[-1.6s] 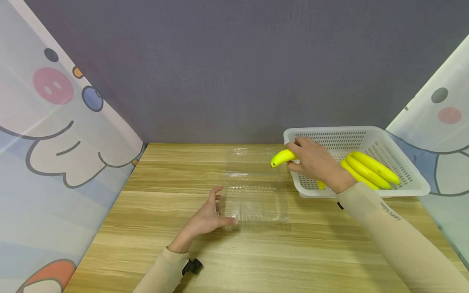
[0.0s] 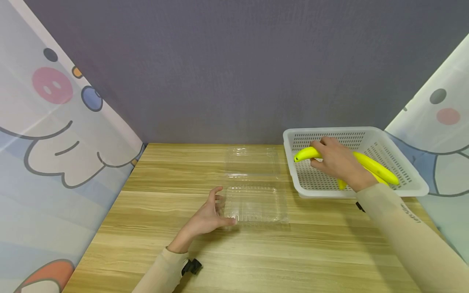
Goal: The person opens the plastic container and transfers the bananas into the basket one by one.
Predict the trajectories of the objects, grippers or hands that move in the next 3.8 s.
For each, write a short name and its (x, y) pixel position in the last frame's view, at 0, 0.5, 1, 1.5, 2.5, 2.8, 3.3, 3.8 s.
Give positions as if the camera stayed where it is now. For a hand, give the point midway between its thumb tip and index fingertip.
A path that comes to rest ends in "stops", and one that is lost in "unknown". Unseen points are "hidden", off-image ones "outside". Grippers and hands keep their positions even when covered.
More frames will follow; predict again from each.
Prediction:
yellow banana: (311, 152) (318, 153) (323, 153) (326, 156) (326, 162) stops
right hand: (315, 157) (323, 157) (327, 158) (330, 160) (330, 163) (331, 163) (335, 164) (331, 164)

